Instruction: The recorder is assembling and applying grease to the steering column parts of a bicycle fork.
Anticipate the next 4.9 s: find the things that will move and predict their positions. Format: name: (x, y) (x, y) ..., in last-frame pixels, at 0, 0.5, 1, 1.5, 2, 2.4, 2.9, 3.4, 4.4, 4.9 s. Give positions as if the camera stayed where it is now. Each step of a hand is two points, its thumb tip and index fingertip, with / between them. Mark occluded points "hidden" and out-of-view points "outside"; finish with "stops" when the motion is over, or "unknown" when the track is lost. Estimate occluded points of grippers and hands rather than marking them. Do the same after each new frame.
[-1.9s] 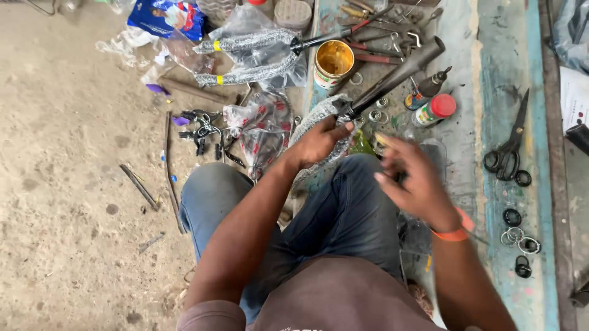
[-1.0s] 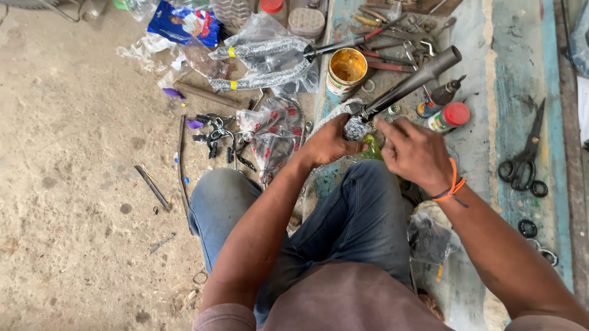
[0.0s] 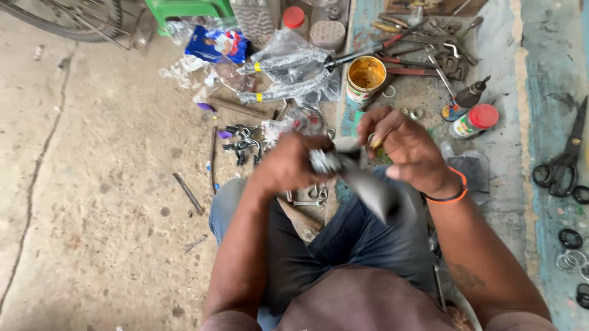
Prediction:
black bicycle fork with wrapped legs: (335, 161) (365, 196) (363, 198) (343, 181) (339, 161) (340, 151) (341, 140) (338, 136) (324, 157) (320, 158)
left hand: (333, 178)/(332, 152) (352, 206)/(362, 176) (355, 208)/(359, 182) (346, 197)/(352, 166) (346, 178)/(349, 150) (354, 172)/(345, 149) (351, 159)/(335, 132) (336, 161)/(330, 131) (313, 184)/(327, 159) (315, 183)/(322, 161)
right hand: (393, 169)/(384, 136) (409, 213)/(391, 199) (401, 201)/(371, 196) (380, 221)/(367, 172) (378, 217)/(375, 153) (361, 214)/(367, 157) (337, 195)/(333, 115) (357, 199)/(339, 147) (365, 221)/(326, 185) (361, 224)/(319, 191)

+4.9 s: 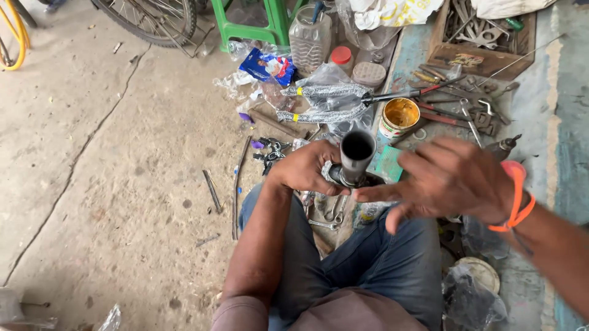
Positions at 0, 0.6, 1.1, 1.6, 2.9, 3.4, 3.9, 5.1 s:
black bicycle fork with wrapped legs: (346, 176) (341, 168) (358, 133) (340, 116) (360, 85) stops
left hand: (340, 193)/(352, 174) (338, 193)/(345, 172) (354, 154)/(353, 130) (372, 141)/(369, 120) (363, 211)/(356, 185) (365, 217)/(359, 189) (363, 217)/(360, 187) (433, 247)/(437, 221)
right hand: (383, 232)/(353, 190) (389, 256)/(361, 194) (369, 194)/(373, 140) unknown

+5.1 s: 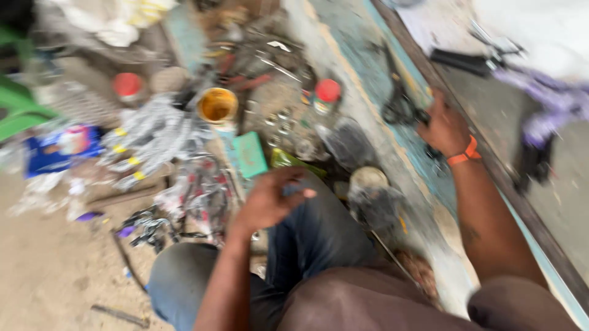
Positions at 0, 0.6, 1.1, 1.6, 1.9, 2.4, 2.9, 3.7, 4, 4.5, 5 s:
black headset bearing cup: (422, 117) (432, 113) (300, 192) (251, 188) (245, 187) (241, 191) (245, 194) (237, 189) (239, 193) (234, 193) (230, 192)
left hand: (312, 197)/(304, 172) (308, 194)/(302, 182) (299, 173)/(308, 174) (257, 186)/(258, 166) (245, 184)/(247, 169) (241, 187)/(245, 169) (242, 188)/(247, 175) (240, 188)/(239, 172) (234, 187)/(239, 176) (232, 186)/(237, 177) (234, 189)/(235, 173)
right hand: (420, 124)/(434, 87) (429, 118)/(443, 89) (316, 192)/(312, 175) (331, 180)/(312, 142) (343, 171)/(304, 159) (332, 196)/(281, 169) (317, 207)/(289, 157) (282, 245)/(287, 180) (290, 227)/(275, 166) (292, 237)/(269, 165) (280, 250)/(278, 177)

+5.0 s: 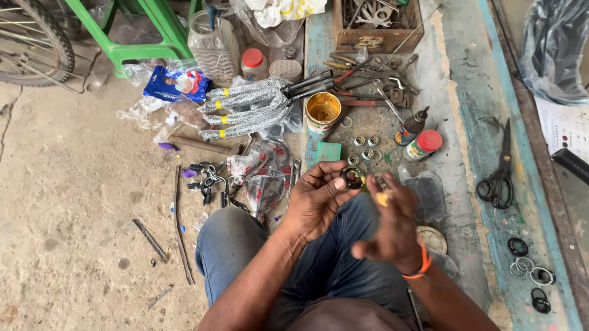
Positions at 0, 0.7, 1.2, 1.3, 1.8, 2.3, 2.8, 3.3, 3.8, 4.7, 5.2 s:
black headset bearing cup: (352, 177) (352, 177) (351, 178) (351, 175) (352, 176) (354, 189) (354, 192) (350, 177) (350, 179) (354, 178) (359, 182)
left hand: (340, 178)/(344, 165) (338, 178)/(344, 162) (333, 174)/(340, 167) (333, 174)/(338, 167) (336, 176)/(342, 163) (337, 176)/(352, 172) (342, 183)/(354, 174) (337, 179)/(343, 154) (334, 177)/(345, 164) (335, 177)/(345, 164) (340, 180)/(352, 166)
right hand: (355, 251)/(391, 187) (355, 248)/(382, 178) (405, 239)/(402, 161) (387, 255)/(407, 175) (353, 248)/(389, 173) (405, 232)/(402, 151) (377, 251)/(374, 171) (410, 248)/(403, 166) (409, 236)/(412, 157) (392, 232)/(392, 169) (412, 234)/(389, 172)

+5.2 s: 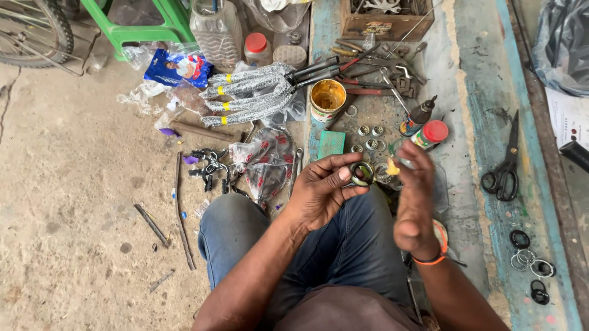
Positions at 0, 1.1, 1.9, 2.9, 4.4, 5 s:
black headset bearing cup: (362, 173) (360, 173) (365, 187) (525, 210) stops
black headset bearing cup: (520, 239) (520, 239) (520, 239) (531, 236) (379, 176) (379, 177)
left hand: (345, 170)/(357, 157) (347, 172)/(354, 150) (373, 191)/(371, 154) (381, 184)/(369, 154) (363, 171)/(370, 163) (358, 169)/(365, 165)
right hand: (418, 228)/(396, 163) (415, 235)/(408, 150) (373, 200)/(432, 157) (521, 234)/(579, 215) (381, 242)/(431, 176) (417, 225)/(453, 157)

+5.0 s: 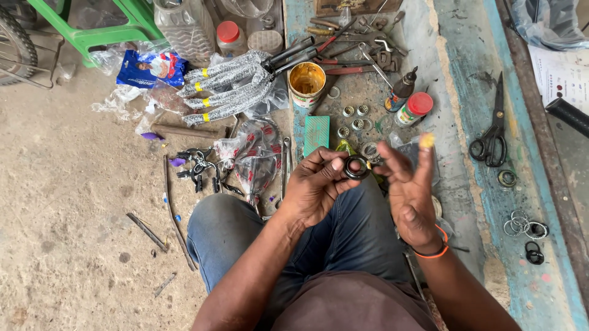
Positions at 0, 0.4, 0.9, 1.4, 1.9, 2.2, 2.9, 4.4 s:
black headset bearing cup: (356, 166) (350, 165) (350, 164) (351, 164) (345, 159) (351, 165) stops
right hand: (396, 212)/(428, 138) (350, 233)/(390, 164) (405, 211)/(403, 138) (374, 217)/(408, 151) (390, 221)/(406, 153) (428, 205)/(377, 158) (371, 218)/(380, 159) (366, 235)/(395, 155)

